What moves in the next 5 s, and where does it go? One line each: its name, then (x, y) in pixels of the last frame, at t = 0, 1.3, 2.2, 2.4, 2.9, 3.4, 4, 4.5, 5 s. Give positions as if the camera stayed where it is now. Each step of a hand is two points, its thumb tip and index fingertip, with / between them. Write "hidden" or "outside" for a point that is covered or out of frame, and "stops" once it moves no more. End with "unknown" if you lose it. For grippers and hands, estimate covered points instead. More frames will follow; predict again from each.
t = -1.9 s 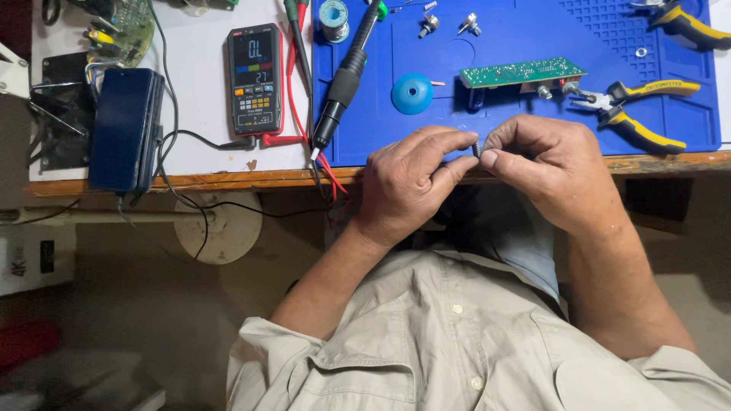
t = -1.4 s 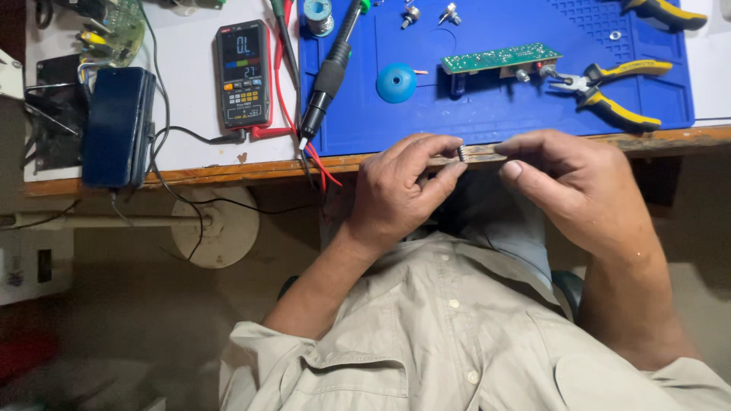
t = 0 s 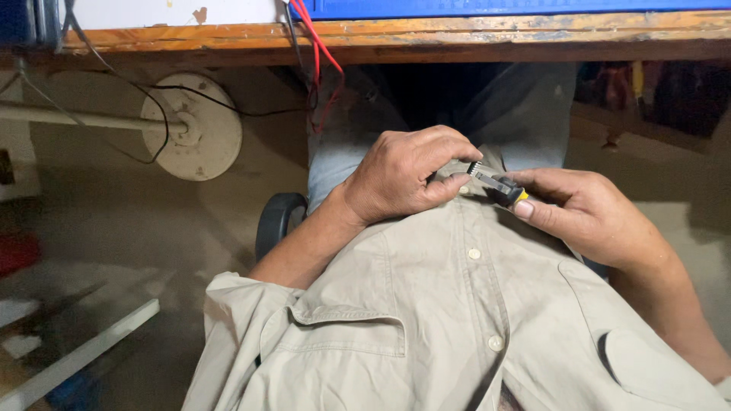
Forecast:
small black IC chip: (473, 168) (467, 172) (465, 174) (465, 174) (463, 177) (464, 179) (464, 181) (470, 170) (464, 159)
yellow and black combination pliers: (509, 192) (509, 195) (510, 193) (509, 193) (511, 193) (513, 195) (513, 194) (513, 190) (526, 179)
left hand: (464, 173)/(476, 155) (468, 182)/(478, 159) (463, 178)/(478, 165) (464, 179)/(478, 163) (463, 181)/(478, 169) (461, 181)/(477, 170) (463, 185)/(479, 171) (465, 180)/(477, 160) (461, 164)/(474, 153)
right hand: (516, 208)/(495, 183) (499, 219)/(497, 181) (496, 215)/(495, 178) (495, 217)/(495, 178) (503, 216)/(497, 182) (504, 219)/(498, 181) (503, 218)/(499, 182) (501, 211)/(503, 173) (510, 202)/(519, 153)

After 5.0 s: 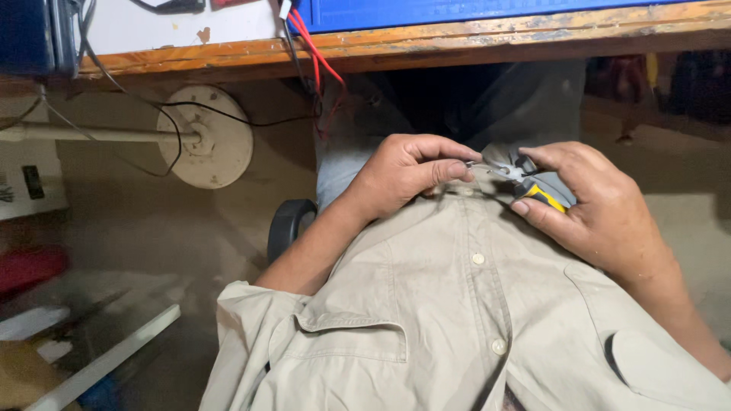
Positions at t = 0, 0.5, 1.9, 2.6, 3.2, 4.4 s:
small black IC chip: (469, 163) (464, 135) outside outside outside hidden
yellow and black combination pliers: (532, 183) outside outside stops
left hand: (466, 169)/(479, 157) (454, 137)/(470, 135) outside outside outside outside
right hand: (518, 205)/(525, 155) (692, 43)/outside outside outside outside outside

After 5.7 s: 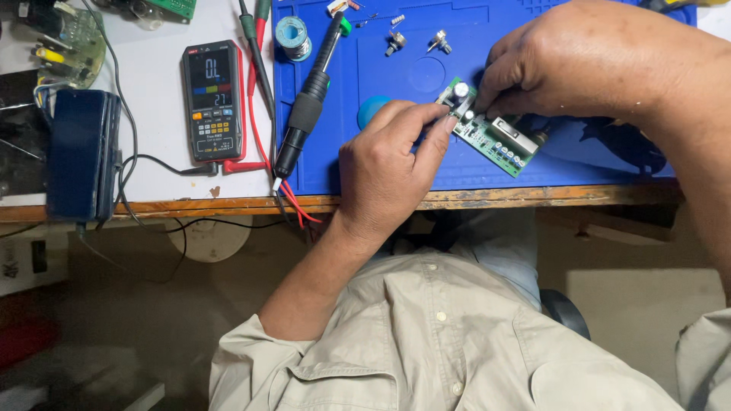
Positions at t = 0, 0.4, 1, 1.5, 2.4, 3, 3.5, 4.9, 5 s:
green rectangular circuit board: (490, 127) (490, 126) (491, 124) (497, 121) (499, 117) (485, 134) (475, 169) (496, 139) (497, 139)
left hand: (449, 119)/(445, 112) (447, 118)/(445, 113) (467, 134)/(459, 69) (467, 112)/(459, 89) (480, 119)/(484, 104) (464, 130)/(460, 113) (450, 201)/(434, 176) (491, 141)/(502, 129) (492, 141)/(504, 129)
right hand: (504, 109)/(488, 114) (501, 112)/(484, 114) (512, 100)/(504, 89) (505, 129)/(504, 91) (510, 126)/(508, 115) (495, 148)/(503, 116) (509, 174)/(530, 136) (513, 160)/(530, 127) (513, 160)/(529, 127)

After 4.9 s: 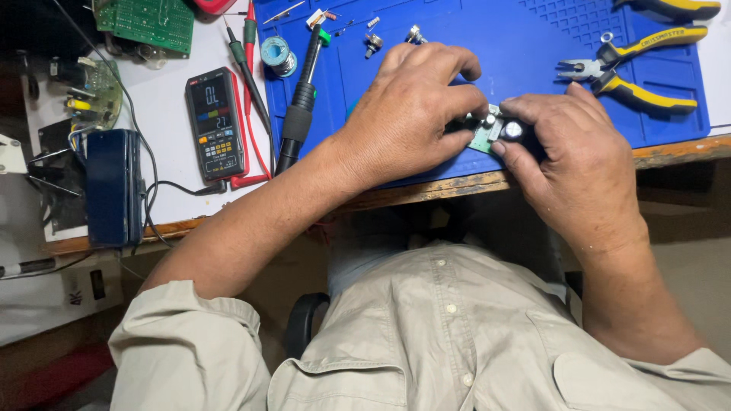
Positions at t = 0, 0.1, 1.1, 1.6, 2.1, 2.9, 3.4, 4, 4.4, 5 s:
left hand: (470, 127)/(478, 114) (471, 127)/(481, 114) (469, 129)/(472, 119) (470, 128)/(467, 121) (472, 129)/(472, 121) (471, 129)/(474, 122) (471, 125)/(468, 123) (470, 125)/(464, 123) (471, 121)/(465, 123) (463, 156)/(460, 134)

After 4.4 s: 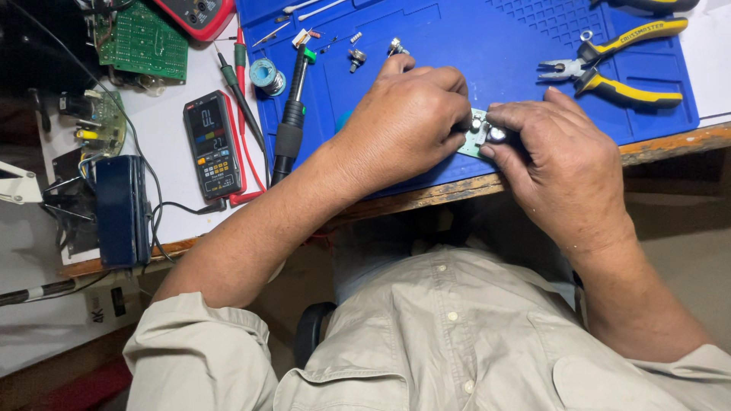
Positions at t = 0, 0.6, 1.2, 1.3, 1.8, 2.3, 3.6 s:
green rectangular circuit board: (469, 131) (464, 129) (476, 128) (446, 135) (445, 142) (457, 148) (320, 287)
blue spool of solder wire: (266, 76) (266, 76) hidden hidden hidden hidden (324, 72)
left hand: (459, 129)/(454, 131) (454, 163)/(448, 142) (444, 147)/(457, 133) (445, 139)/(449, 131) (440, 136)/(443, 145) (449, 139)/(456, 145) (307, 297)/(317, 284)
right hand: (483, 144)/(494, 115) (485, 141)/(498, 121) (533, 88)/(512, 74) (503, 119)/(496, 81) (494, 119)/(484, 95) (500, 112)/(491, 82) (336, 89)/(361, 44)

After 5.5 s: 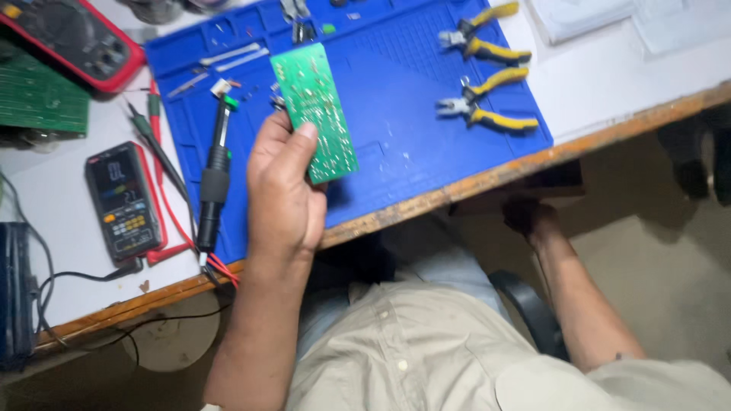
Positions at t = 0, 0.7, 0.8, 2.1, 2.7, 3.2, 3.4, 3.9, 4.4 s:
green rectangular circuit board: (314, 113) (294, 133) (290, 148) (272, 175) (302, 154) (320, 147) stops
yellow and blue soldering iron: hidden hidden hidden (504, 67) (481, 141) stops
left hand: (314, 122)/(308, 110) (288, 146)/(292, 129) (285, 163)/(291, 146) (268, 190)/(278, 178) (297, 167)/(299, 153) (313, 155)/(318, 139) stops
right hand: (527, 201)/(514, 203) (526, 256)/(512, 249) (558, 224)/(530, 217) (550, 51)/(530, 35) (507, 133)/(502, 127) (502, 139)/(502, 130) stops

